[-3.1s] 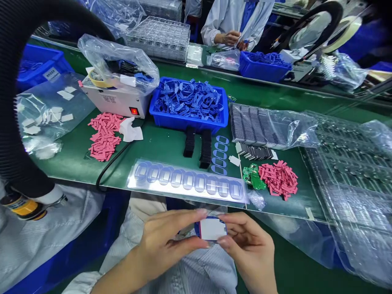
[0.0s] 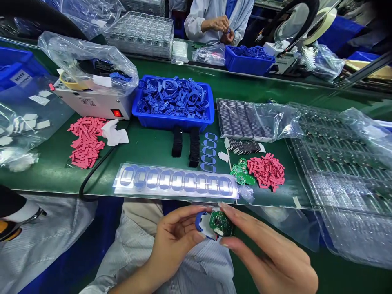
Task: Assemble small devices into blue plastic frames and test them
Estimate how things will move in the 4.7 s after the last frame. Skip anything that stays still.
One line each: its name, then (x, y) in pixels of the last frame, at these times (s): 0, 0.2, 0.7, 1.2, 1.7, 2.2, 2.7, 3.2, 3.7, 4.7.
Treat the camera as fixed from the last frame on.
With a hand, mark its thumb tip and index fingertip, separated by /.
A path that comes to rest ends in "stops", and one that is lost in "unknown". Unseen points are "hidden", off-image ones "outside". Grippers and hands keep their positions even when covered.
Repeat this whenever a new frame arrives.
small green circuit board: (220, 223) (211, 224) (208, 225) (210, 226) (211, 231) (205, 223) (210, 236) (206, 226) (210, 226) hidden
left hand: (205, 234)/(202, 208) (206, 236)/(202, 209) (206, 238)/(201, 211) (208, 240)/(204, 211) (211, 242)/(205, 215) (205, 226)/(202, 212) (209, 238)/(211, 222) (197, 219)/(202, 212) (202, 232)/(202, 213) unknown
right hand: (224, 237)/(225, 215) (217, 238)/(218, 217) (214, 236)/(217, 215) (215, 236)/(216, 218) (215, 240)/(215, 222) (211, 235)/(210, 217) (214, 231)/(214, 225) (214, 222)/(211, 217) (215, 239)/(214, 211) (251, 115)/(247, 112)

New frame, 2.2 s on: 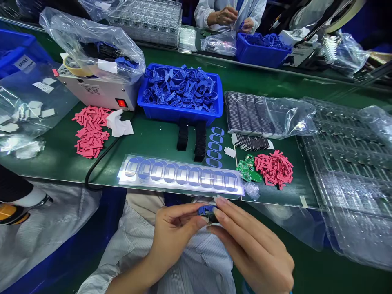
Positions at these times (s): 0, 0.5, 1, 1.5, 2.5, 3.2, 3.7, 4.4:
small green circuit board: (212, 217) (218, 231) (213, 220) (216, 221) hidden hidden hidden hidden
dark LCD glass panel: hidden hidden hidden hidden hidden (197, 155) (208, 164) (216, 226)
left hand: (212, 220)/(209, 206) (217, 232)/(220, 216) (203, 212)/(208, 206) (207, 226)/(209, 207) unknown
right hand: (217, 229)/(218, 211) (222, 226)/(222, 220) (220, 217)/(218, 212) (221, 233)/(222, 206) (263, 108)/(258, 105) (195, 156)/(204, 160) (214, 162)/(214, 172) (228, 214)/(225, 221)

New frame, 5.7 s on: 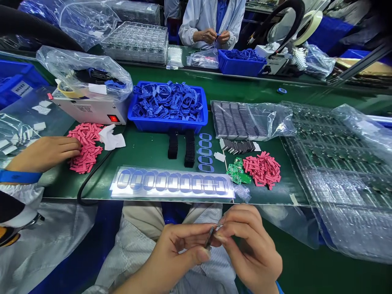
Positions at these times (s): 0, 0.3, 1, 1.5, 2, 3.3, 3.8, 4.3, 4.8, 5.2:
dark LCD glass panel: (211, 237) (212, 237) (210, 242) (215, 244) (191, 213) (208, 238) (214, 244) (215, 246) (199, 215) (200, 213)
left hand: (211, 255)/(217, 227) (213, 255)/(219, 227) (217, 261)/(219, 225) (221, 257)/(219, 228) (194, 215)/(194, 203) (210, 249)/(221, 233) (221, 261)/(222, 233) (222, 264)/(225, 235) (203, 221)/(203, 208) (205, 223)/(205, 204)
right hand: (222, 228)/(220, 237) (223, 224)/(219, 231) (220, 228)/(217, 234) (229, 243)/(223, 251) (247, 196)/(248, 196) (225, 234)/(226, 238) (227, 233)/(223, 239) (225, 233)/(223, 240) (250, 209)/(249, 212) (241, 199)/(239, 192)

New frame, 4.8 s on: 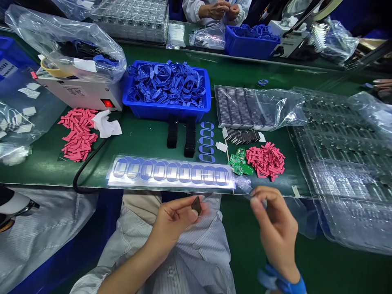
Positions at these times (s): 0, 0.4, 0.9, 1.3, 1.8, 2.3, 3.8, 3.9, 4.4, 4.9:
dark LCD glass panel: (197, 206) (199, 204) (207, 207) (242, 177) (250, 168) (253, 172) (196, 217) (197, 216) (199, 217) (178, 206)
blue plastic frame: hidden hidden hidden hidden hidden (193, 66) (193, 217) (195, 216) (199, 217) (178, 206)
left hand: (201, 212)/(202, 199) (203, 214)/(204, 195) (213, 224)/(211, 177) (206, 196)/(211, 162) (192, 94)/(190, 94) (201, 58)/(199, 82) (195, 236)/(183, 201) (197, 236)/(183, 200) (197, 233)/(197, 198) (170, 201)/(179, 187)
right hand: (251, 200)/(249, 203) (242, 189)/(240, 182) (219, 215)/(218, 193) (242, 180)/(244, 173) (247, 170)/(254, 164) (249, 171)/(258, 165) (213, 226)/(207, 210) (212, 229)/(207, 205) (207, 230)/(207, 209) (223, 149)/(224, 145)

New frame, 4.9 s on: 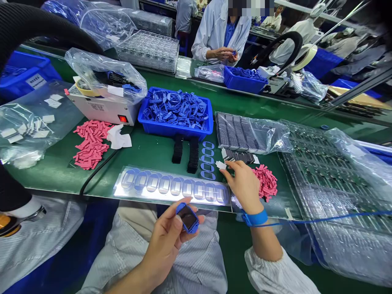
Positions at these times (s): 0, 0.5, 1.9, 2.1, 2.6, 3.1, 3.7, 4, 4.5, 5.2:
dark LCD glass panel: (187, 218) (195, 234) (203, 268) (203, 266) (209, 264) (214, 271) (223, 273) (221, 271) (220, 268) (203, 244)
blue plastic frame: (187, 218) (195, 235) (203, 267) (203, 265) (209, 264) (214, 269) (222, 271) (221, 270) (220, 268) (203, 244)
white backlight plate: (221, 165) (219, 176) (212, 242) (213, 233) (218, 244) (221, 244) (227, 250) (223, 244) (221, 244) (210, 228)
left hand: (180, 212)/(187, 200) (188, 237)/(202, 220) (194, 266)/(214, 255) (190, 260)/(210, 253) (195, 260)/(219, 253) (203, 263)/(221, 260) (211, 269)/(231, 261) (211, 266)/(230, 263) (209, 262)/(230, 259) (198, 237)/(211, 236)
right hand: (224, 168)/(225, 164) (223, 174)/(228, 178) (210, 258)/(201, 231) (214, 250)/(201, 230) (225, 267)/(215, 236) (232, 268)/(213, 235) (235, 273)/(220, 238) (233, 271)/(220, 239) (230, 262)/(217, 239) (262, 228)/(259, 231)

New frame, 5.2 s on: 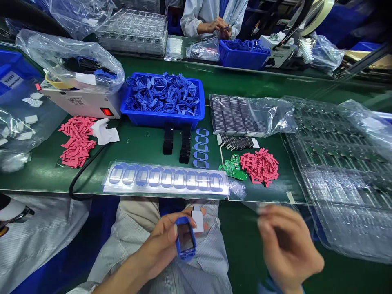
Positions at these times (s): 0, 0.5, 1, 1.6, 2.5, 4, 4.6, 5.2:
dark LCD glass panel: (185, 238) (164, 254) (75, 251) (14, 249) (47, 231) (124, 228) hidden hidden
blue plastic frame: (185, 238) (164, 255) (75, 252) (14, 250) (48, 231) (124, 229) (153, 219) (168, 222)
white backlight plate: (197, 220) (179, 226) (110, 225) (65, 225) (52, 246) (160, 230) (157, 219) (168, 222)
left hand: (178, 232)/(196, 229) (148, 256)/(176, 242) unknown
right hand: (254, 216)/(250, 220) (212, 217)/(210, 215) (109, 229)/(102, 222) (65, 222)/(59, 227) (49, 244)/(49, 247) (165, 242)/(161, 224) (160, 238)/(155, 220) (267, 188)/(267, 186)

